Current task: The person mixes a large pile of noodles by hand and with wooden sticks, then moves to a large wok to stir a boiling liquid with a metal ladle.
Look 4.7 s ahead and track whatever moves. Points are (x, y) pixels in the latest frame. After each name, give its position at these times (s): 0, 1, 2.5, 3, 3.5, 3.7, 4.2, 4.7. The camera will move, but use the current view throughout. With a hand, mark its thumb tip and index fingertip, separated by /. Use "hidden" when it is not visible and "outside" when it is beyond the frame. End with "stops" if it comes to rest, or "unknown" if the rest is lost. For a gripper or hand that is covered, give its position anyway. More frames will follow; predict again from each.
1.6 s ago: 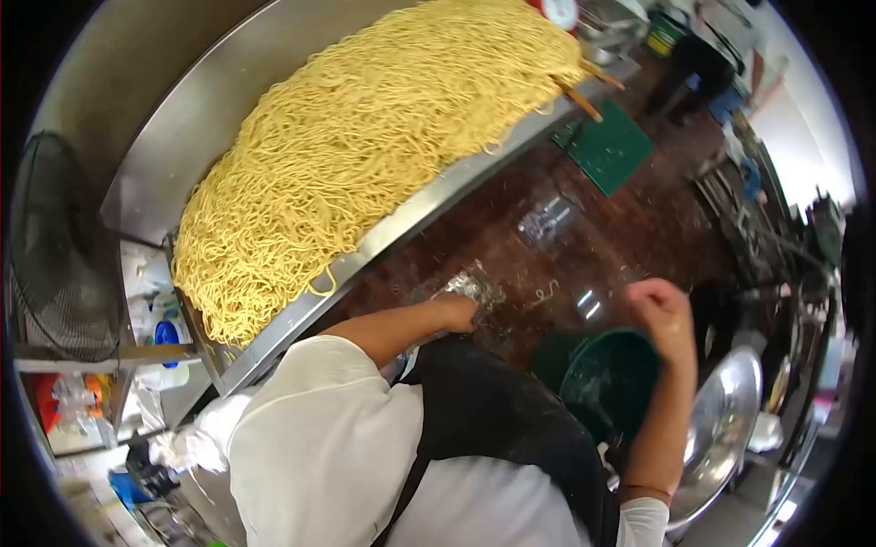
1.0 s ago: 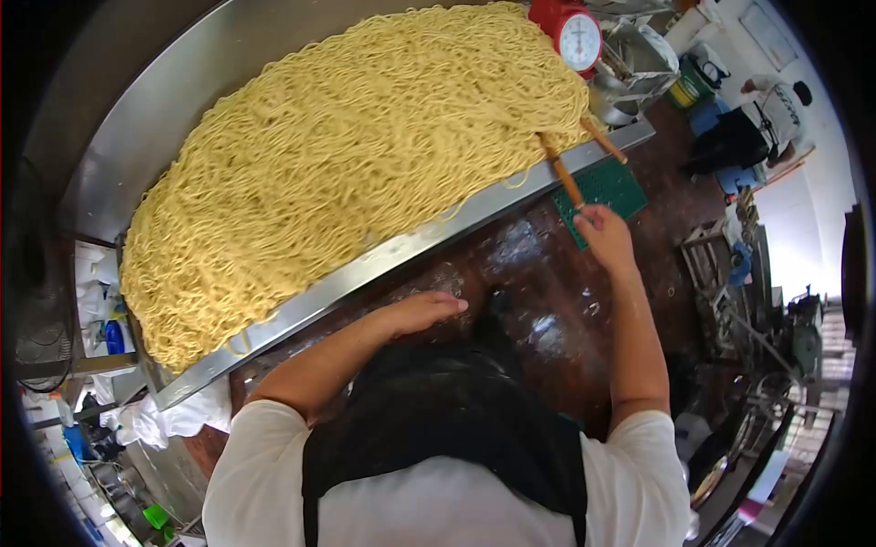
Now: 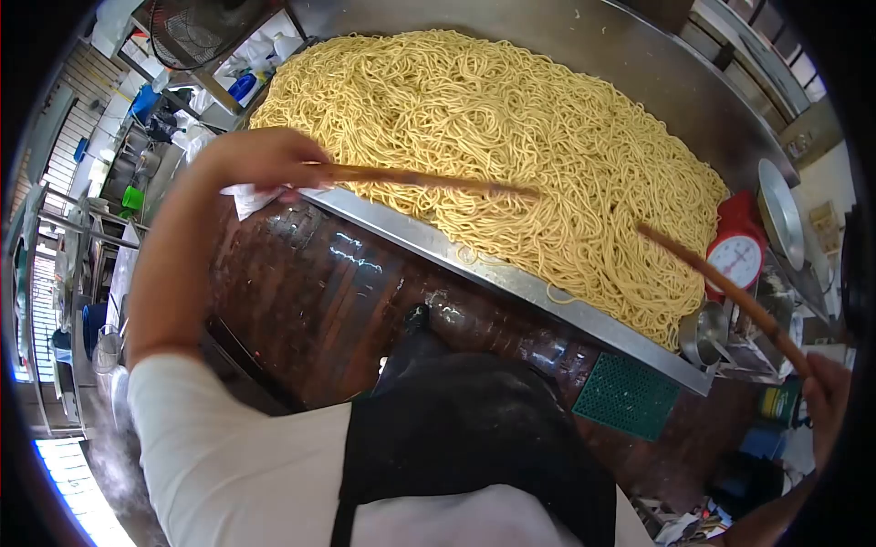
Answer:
long wooden stick: (411, 178) (266, 105) (299, 69) (276, 71) (254, 73) (369, 43) (547, 97) (552, 110)
long wooden stick: (732, 290) (594, 101) hidden (581, 136) (458, 83) (522, 108) (673, 175) (720, 238)
large pile of yellow noodles: (504, 164) (466, 145) (446, 144) (475, 143) (456, 130) (477, 131) (512, 150) (555, 154)
left hand: (322, 184)/(321, 180) (210, 145)/(219, 144) (285, 86)/(281, 90) (410, 67)/(387, 73) (178, 105)/(176, 108) (290, 53)/(283, 55) (536, 106)/(518, 107) (515, 95)/(493, 89)
right hand: (805, 386)/(810, 366) (660, 125)/(660, 123) (446, 66)/(460, 70) (721, 179)/(724, 176) (490, 105)/(494, 107) (582, 164)/(586, 157) (688, 206)/(693, 213) (762, 323)/(764, 305)

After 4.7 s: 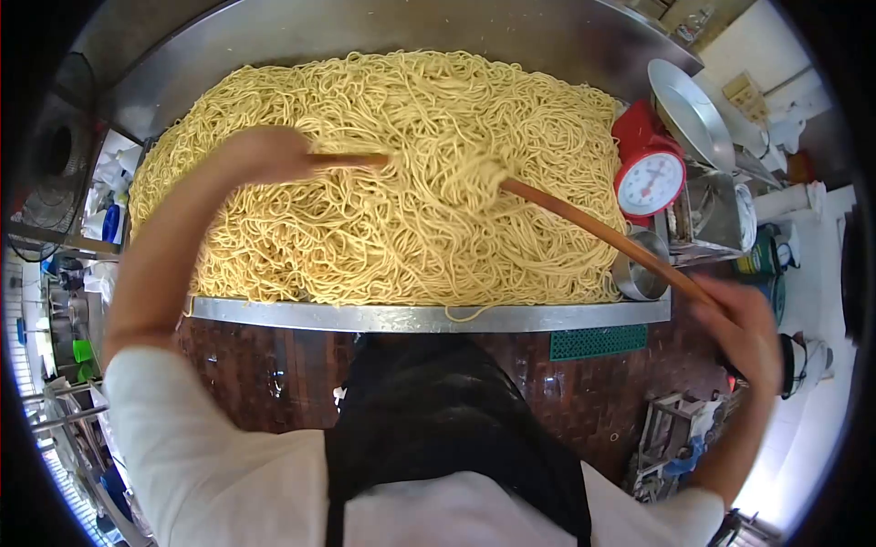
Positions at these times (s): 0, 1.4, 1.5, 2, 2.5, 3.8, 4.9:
long wooden stick: (346, 160) (391, 159) (353, 174) (405, 223) (423, 271) hidden hidden
long wooden stick: (612, 237) (568, 116) (624, 150) (581, 193) (545, 266) hidden hidden
large pile of yellow noodles: (390, 181) (431, 194) (432, 193) (432, 193) (267, 433) stops
left hand: (301, 165)/(278, 169) (317, 182)/(302, 185) (258, 223)/(244, 225) (362, 240)/(343, 240) (422, 284)/(415, 271) unknown
right hand: (697, 309)/(696, 279) (616, 136)/(616, 124) (717, 210)/(713, 196) (655, 217)/(656, 212) (567, 294)/(569, 278) (153, 466)/(147, 458) (149, 494)/(150, 496)

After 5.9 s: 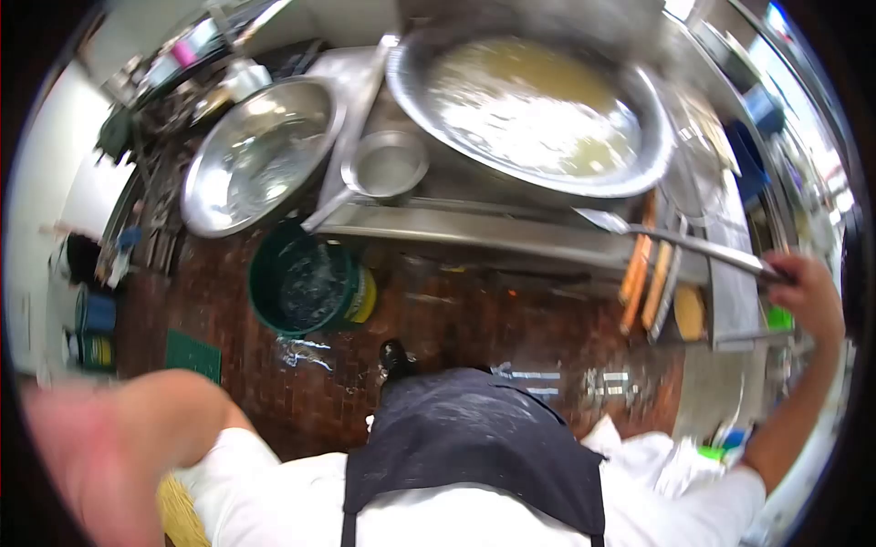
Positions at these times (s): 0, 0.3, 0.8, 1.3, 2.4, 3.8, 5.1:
long-handled metal ladle: (680, 241) (620, 155) (504, 110) (525, 77) (533, 100) (520, 65) (504, 69)
right hand: (779, 298)/(779, 263) (778, 207)/(768, 179) (551, 93)/(553, 91) (548, 69)/(549, 66) (549, 104)/(551, 106) (540, 75)/(540, 77) (529, 64)/(534, 62)

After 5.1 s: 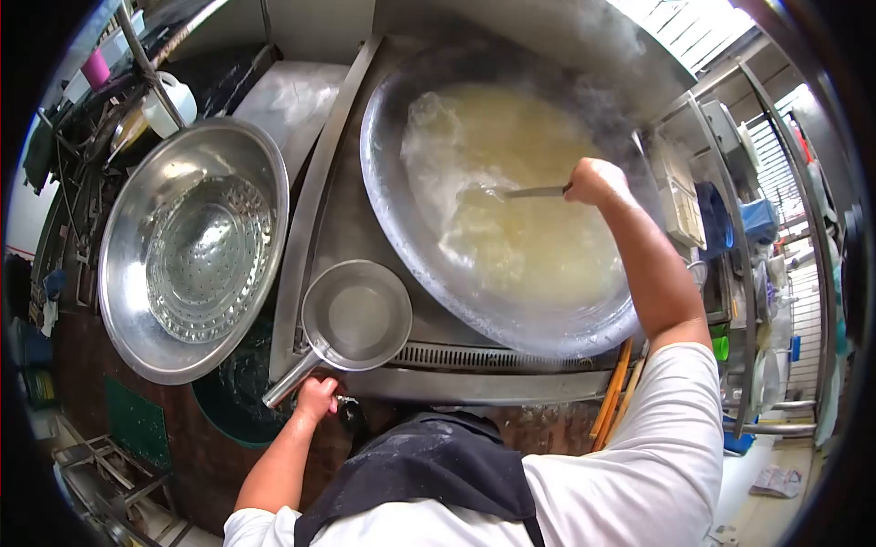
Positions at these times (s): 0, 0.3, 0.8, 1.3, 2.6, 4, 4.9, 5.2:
long-handled metal ladle: (534, 191) (531, 247) (516, 311) (532, 159) (508, 219) (515, 162) (615, 359) (595, 315)
right hand: (572, 198)/(576, 191) (563, 269)/(557, 262) (565, 346)/(550, 327) (543, 181)/(543, 179) (549, 237)/(535, 224) (536, 186)/(533, 185) (689, 372)/(690, 342) (628, 321)/(628, 314)

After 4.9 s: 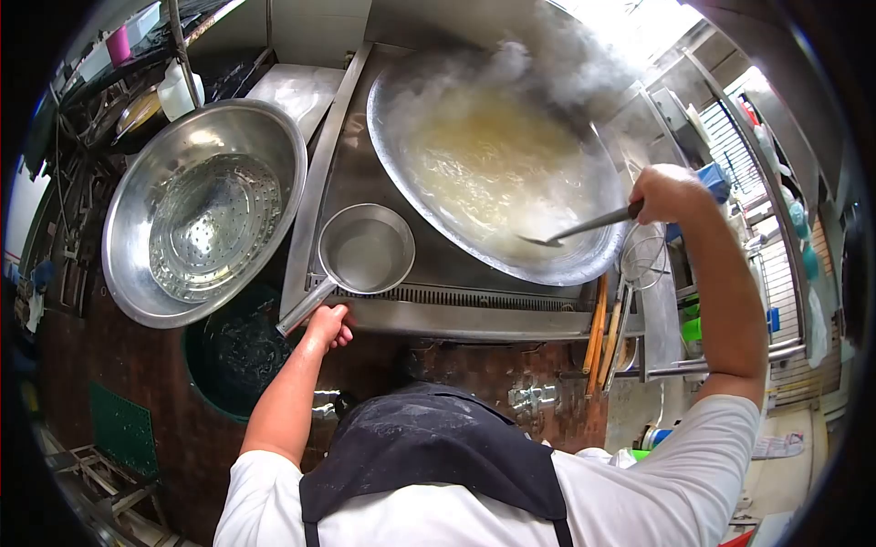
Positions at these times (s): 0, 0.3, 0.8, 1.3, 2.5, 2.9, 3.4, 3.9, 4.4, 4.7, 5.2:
long-handled metal ladle: (586, 226) (566, 229) (537, 144) (581, 167) (558, 142) (594, 189) (559, 217) (549, 169) (555, 248) (551, 233) (532, 151)
right hand: (644, 220)/(638, 204) (594, 228)/(593, 226) (546, 162)/(546, 164) (607, 174)/(601, 172) (590, 146)/(588, 143) (665, 182)/(657, 173) (598, 214)/(592, 210) (573, 159)/(573, 161) (584, 262)/(581, 252) (580, 246)/(575, 236) (541, 166)/(542, 166)

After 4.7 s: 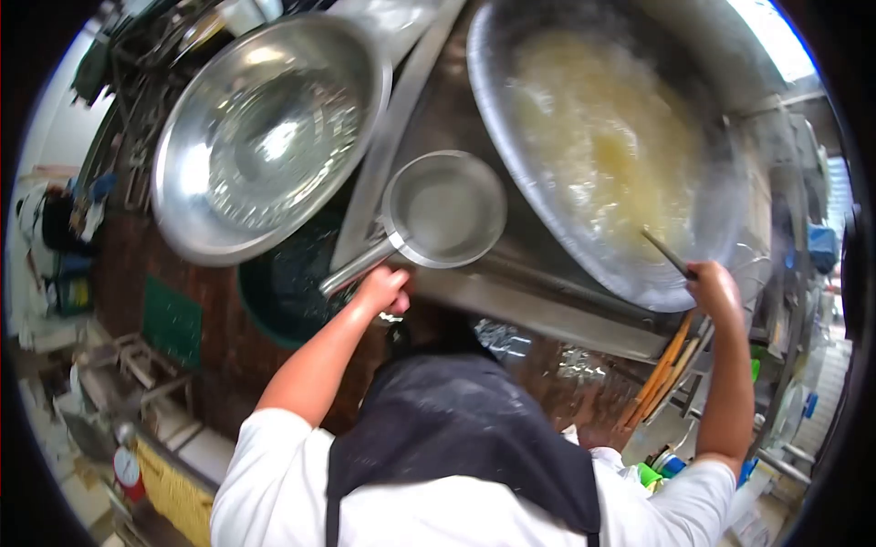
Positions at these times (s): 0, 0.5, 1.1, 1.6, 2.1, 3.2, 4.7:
long-handled metal ladle: (665, 253) (666, 134) (737, 270) (674, 249) (677, 160) (670, 151) (671, 126)
right hand: (691, 285)/(689, 269) (672, 157)/(672, 156) (800, 313)/(806, 287) (717, 278)/(715, 260) (707, 167)/(710, 169) (701, 165)/(701, 162) (681, 152)/(679, 151)

